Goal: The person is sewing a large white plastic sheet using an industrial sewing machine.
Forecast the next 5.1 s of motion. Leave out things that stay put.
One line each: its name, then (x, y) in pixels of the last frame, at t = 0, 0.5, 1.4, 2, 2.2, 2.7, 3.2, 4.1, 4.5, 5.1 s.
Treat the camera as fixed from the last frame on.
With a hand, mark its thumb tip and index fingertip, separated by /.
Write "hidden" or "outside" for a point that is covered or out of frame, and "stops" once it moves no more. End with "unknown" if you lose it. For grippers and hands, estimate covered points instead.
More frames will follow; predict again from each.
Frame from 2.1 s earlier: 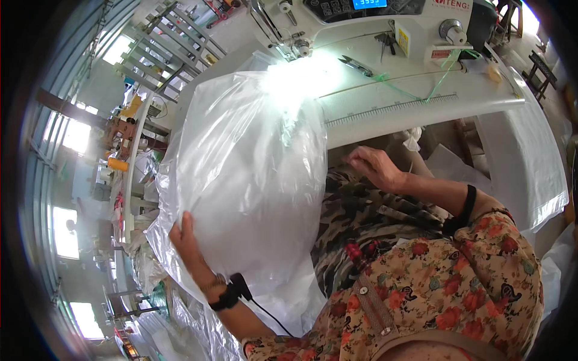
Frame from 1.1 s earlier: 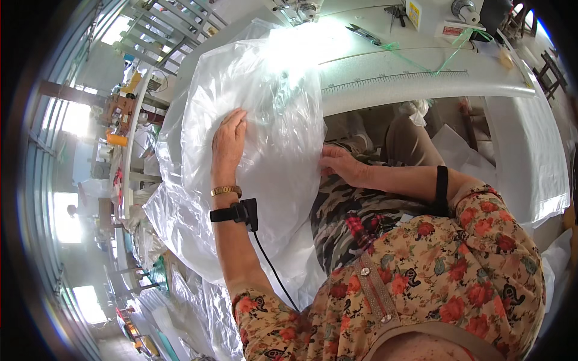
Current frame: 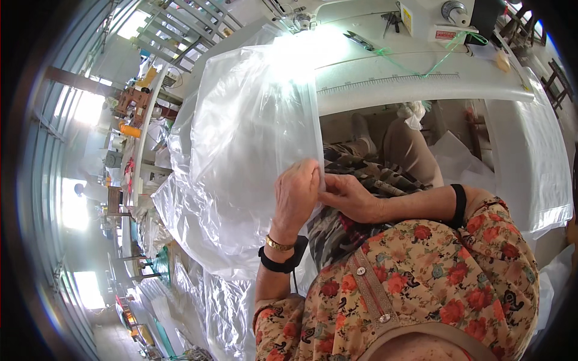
large translucent white plastic sheet: (246, 155) (239, 162) (243, 174) (249, 156) (252, 141) (237, 128) (217, 131) (225, 136) (212, 157) (244, 152)
left hand: (315, 169)/(312, 171) (313, 170)/(311, 176) (325, 200)/(324, 171) (336, 182)/(333, 169) (335, 179)/(336, 169) (322, 140)/(320, 133) (308, 78)/(309, 74) (242, 111)/(238, 107) (246, 103)/(239, 106) (245, 113)/(238, 106)
right hand: (317, 196)/(319, 196) (321, 204)/(315, 197) (315, 72)/(311, 73) (318, 73)/(311, 64) (318, 86)/(308, 74) (307, 94)/(293, 65) (311, 82)/(293, 58) (279, 168)/(280, 161) (283, 164)/(284, 162) (353, 214)/(352, 205)

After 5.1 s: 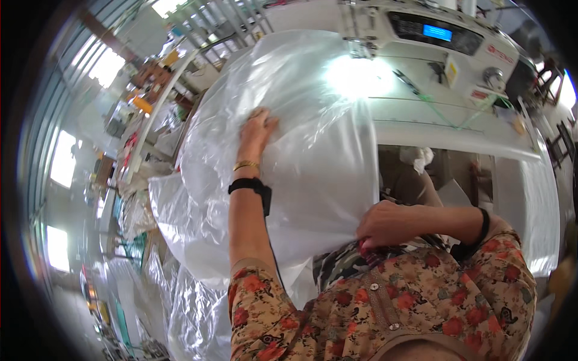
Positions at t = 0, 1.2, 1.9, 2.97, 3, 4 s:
large translucent white plastic sheet: (271, 158) (280, 155) (292, 170) (299, 178) (298, 179) (285, 160)
left hand: (276, 120)/(270, 111) (273, 145)/(269, 150) (351, 206)/(341, 186) (356, 209)/(356, 200) (356, 209)/(357, 202) (340, 208)/(347, 190)
right hand: (367, 240)/(367, 232) (315, 178)/(309, 183) (338, 266)/(346, 254) (361, 225)/(357, 228) (360, 228)/(358, 230) (308, 214)/(305, 209)

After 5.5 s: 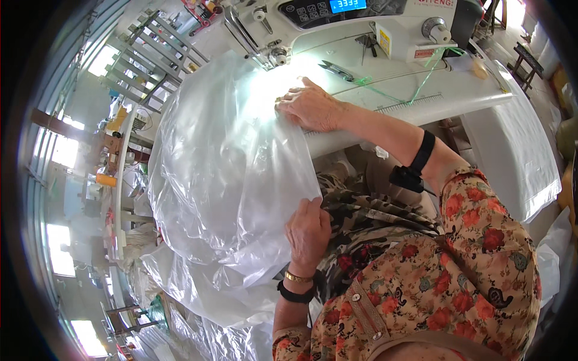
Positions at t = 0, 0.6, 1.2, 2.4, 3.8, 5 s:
large translucent white plastic sheet: (230, 180) (207, 179) (211, 185) (213, 178) (243, 193) (242, 211)
left hand: (318, 211)/(320, 201) (288, 128)/(285, 129) (216, 166)/(210, 158) (213, 160)/(215, 152) (221, 169)/(221, 149) (285, 218)/(289, 227)
right hand: (292, 117)/(281, 109) (289, 118)/(275, 98) (292, 150)/(284, 144) (234, 206)/(225, 203) (274, 147)/(271, 142) (300, 231)/(297, 234)

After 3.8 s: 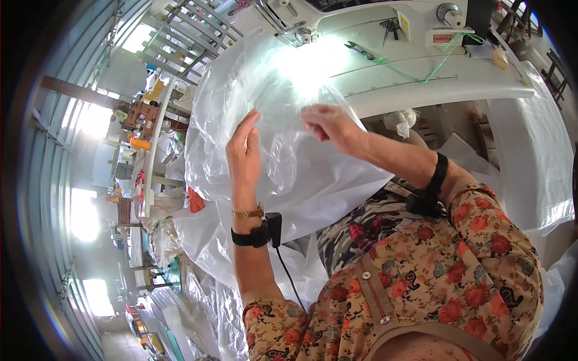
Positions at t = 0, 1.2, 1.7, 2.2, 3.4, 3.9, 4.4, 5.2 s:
large translucent white plastic sheet: (271, 153) (267, 170) (274, 168) (270, 176) (262, 175) (257, 168) (264, 190) (261, 180)
left hand: (253, 130)/(254, 113) (306, 180)/(309, 190) (315, 186)/(316, 187) (323, 198)/(323, 196) (318, 198)/(316, 202) (331, 213)/(332, 209) (345, 215)/(345, 209) (337, 217)/(335, 196)
right hand: (303, 115)/(302, 112) (318, 195)/(316, 199) (334, 190)/(338, 196) (371, 147)/(372, 136) (344, 171)/(342, 167) (329, 215)/(326, 210) (286, 142)/(276, 139) (317, 84)/(315, 79)

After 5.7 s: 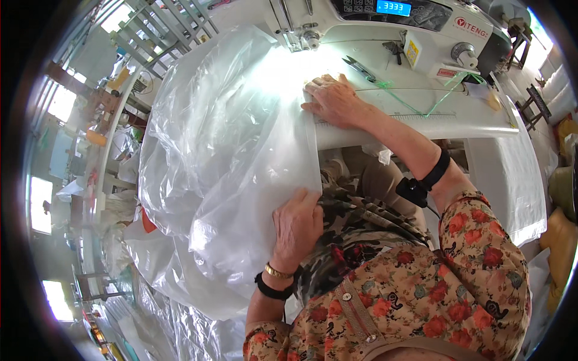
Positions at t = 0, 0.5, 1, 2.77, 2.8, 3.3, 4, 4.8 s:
large translucent white plastic sheet: (226, 167) (203, 159) (210, 176) (245, 179) (245, 180) (239, 185) (244, 188) (241, 182)
left hand: (313, 207)/(319, 197) (300, 121)/(299, 125) (229, 128)/(227, 114) (231, 135)/(225, 125) (231, 135)/(225, 125) (242, 155)/(233, 143) (255, 183)/(247, 195) (294, 185)/(285, 178)
right hand: (306, 107)/(310, 92) (305, 108)/(305, 94) (314, 95)/(309, 83) (341, 257)/(346, 249) (347, 257)/(353, 249) (282, 186)/(282, 189) (286, 174)/(283, 180) (296, 219)/(297, 224)

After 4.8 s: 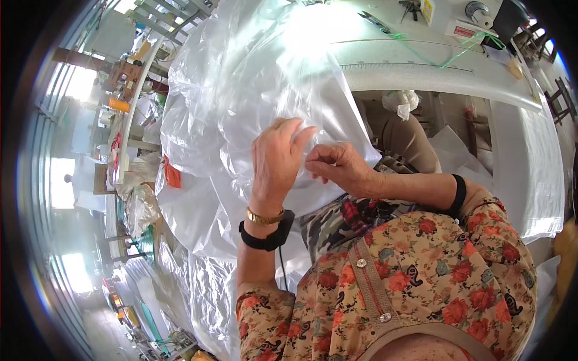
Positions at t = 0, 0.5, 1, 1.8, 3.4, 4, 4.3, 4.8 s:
large translucent white plastic sheet: (253, 126) (253, 130) (249, 134) (259, 130) (247, 130) (251, 152) (253, 149) (251, 141)
left hand: (309, 131)/(299, 124) (330, 132)/(314, 132) (318, 130)/(316, 128) (330, 134)/(328, 138) (335, 159)/(338, 153) (344, 161)/(346, 152) (346, 167)/(348, 138) (345, 168)/(344, 144)
right hand: (308, 167)/(310, 173) (330, 173)/(334, 168) (348, 138)/(346, 134) (352, 149)/(354, 139) (351, 174)/(355, 171) (328, 32)/(310, 36) (336, 40)/(329, 39) (326, 41)/(333, 32)

